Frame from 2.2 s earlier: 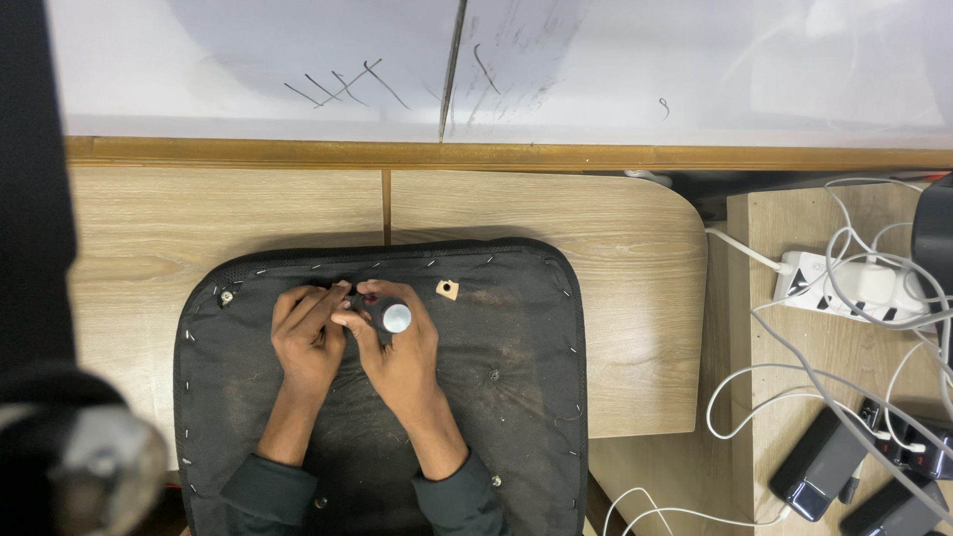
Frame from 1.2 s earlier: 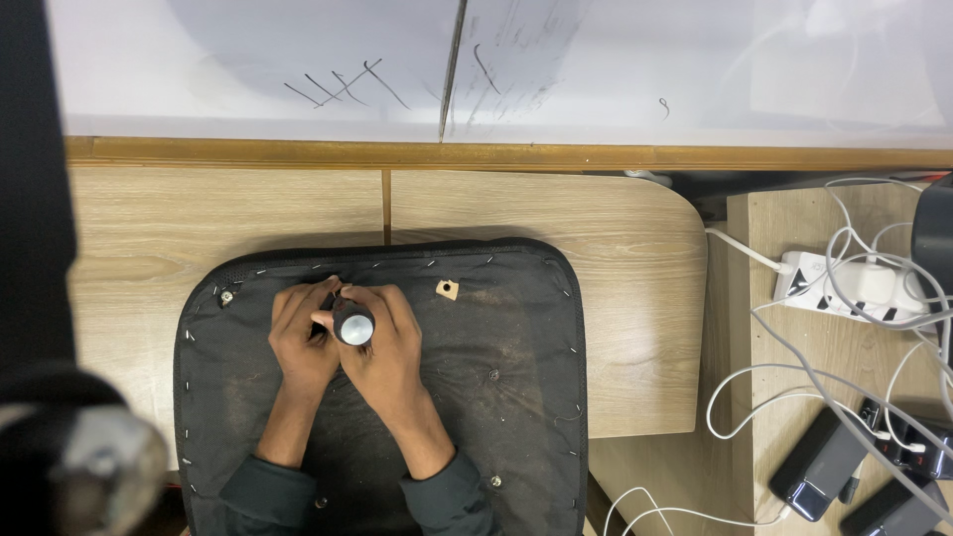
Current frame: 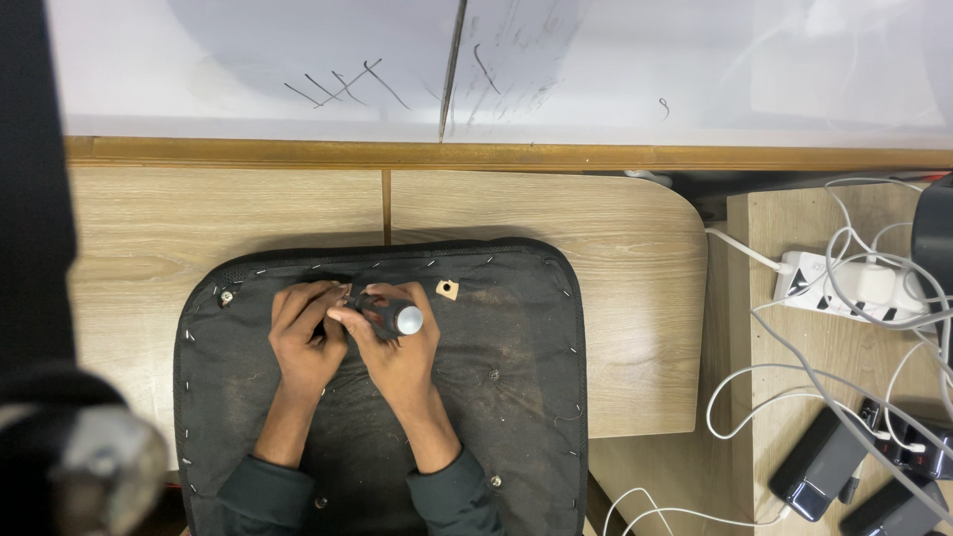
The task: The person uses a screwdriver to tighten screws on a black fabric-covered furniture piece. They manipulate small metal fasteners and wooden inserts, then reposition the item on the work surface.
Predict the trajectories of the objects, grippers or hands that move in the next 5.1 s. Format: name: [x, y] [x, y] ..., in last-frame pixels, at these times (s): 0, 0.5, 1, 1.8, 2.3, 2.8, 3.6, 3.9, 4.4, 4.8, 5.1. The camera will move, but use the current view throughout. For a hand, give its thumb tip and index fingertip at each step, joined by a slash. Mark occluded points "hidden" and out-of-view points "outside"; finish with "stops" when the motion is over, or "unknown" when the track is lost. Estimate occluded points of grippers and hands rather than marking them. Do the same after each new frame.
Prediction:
black and red screwdriver: [389, 313] [383, 316] [383, 320] [361, 327] [372, 313] [365, 325] [374, 322] [384, 319] [366, 325] [357, 326] [374, 335]
left hand: [328, 307]/[342, 289] [339, 299]/[344, 288] stops
right hand: [338, 312]/[369, 292] [342, 315]/[360, 287] [346, 315]/[360, 282] [340, 321]/[349, 285] [335, 314]/[357, 292] [326, 319]/[349, 287] [355, 317]/[361, 284] [340, 315]/[362, 291] [335, 318]/[361, 296] [331, 321]/[350, 293] [331, 339]/[344, 297]

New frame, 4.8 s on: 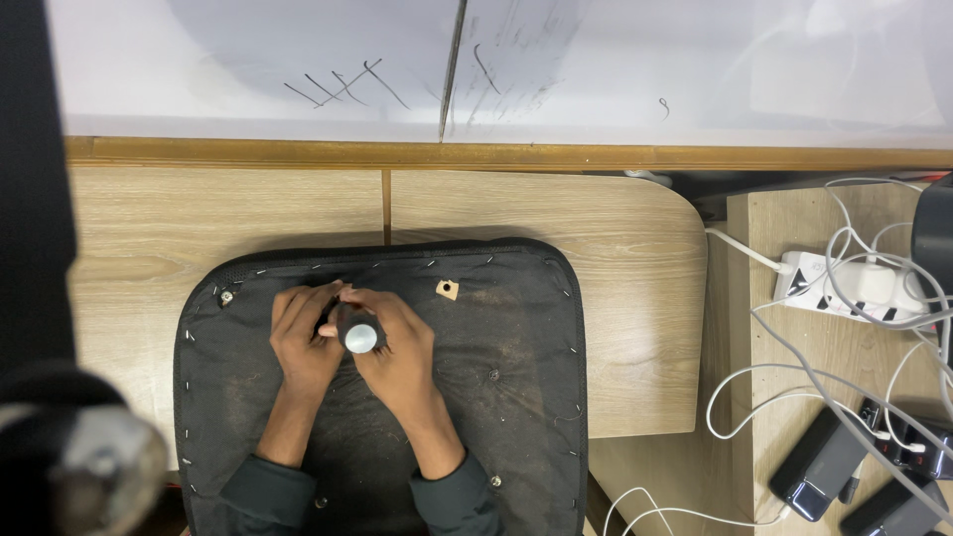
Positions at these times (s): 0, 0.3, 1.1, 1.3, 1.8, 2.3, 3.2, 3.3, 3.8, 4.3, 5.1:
black and red screwdriver: [356, 326] [372, 335] [353, 312] [332, 316] [310, 317] [330, 319] [346, 320] [377, 308] [381, 307] [324, 319] [319, 321]
right hand: [330, 321]/[348, 293] [330, 338]/[343, 297] [346, 304]/[350, 290] [331, 310]/[344, 290] [328, 316]/[330, 290] [346, 314]/[337, 288] [339, 312]/[343, 289] [345, 312]/[356, 284] [343, 307]/[365, 291] [340, 315]/[331, 294] [338, 316]/[335, 289]

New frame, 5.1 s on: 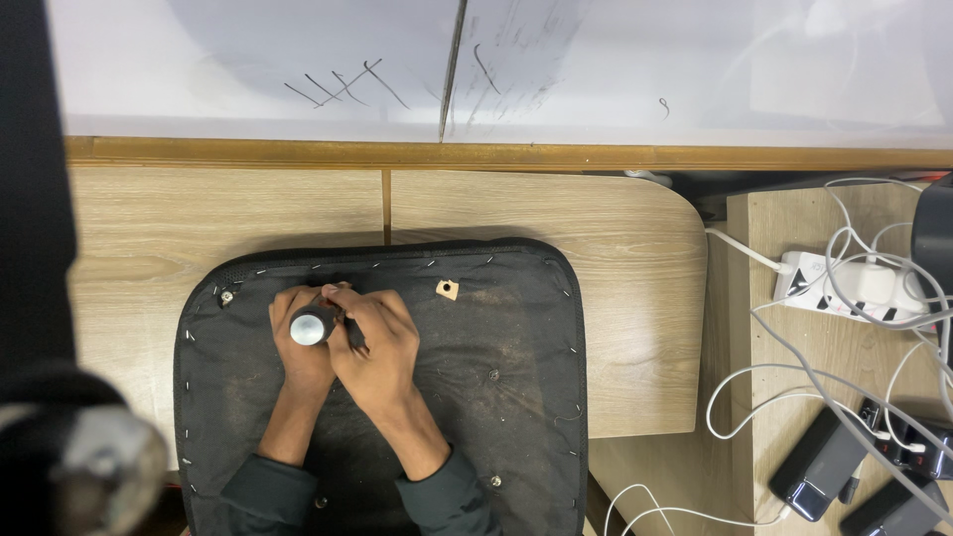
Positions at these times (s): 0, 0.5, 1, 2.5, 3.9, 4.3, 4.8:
black and red screwdriver: [316, 322] [324, 320] [327, 316] [319, 305] [396, 312] [483, 324] [574, 330]
black fabric-covered chair seat: [381, 402] [381, 402] [381, 402] [381, 402] [411, 404] [410, 405] [404, 396]
left hand: [345, 301]/[340, 293] [347, 301]/[336, 295] [346, 300]/[341, 295] [346, 305]/[337, 305] [298, 298]/[256, 263] [303, 294]/[252, 265] [270, 290]/[215, 294]
right hand: [335, 316]/[332, 289] [345, 314]/[319, 287] [335, 306]/[336, 285] [334, 302]/[325, 284] [357, 308]/[373, 287] [454, 319]/[466, 311] [556, 318]/[569, 321]

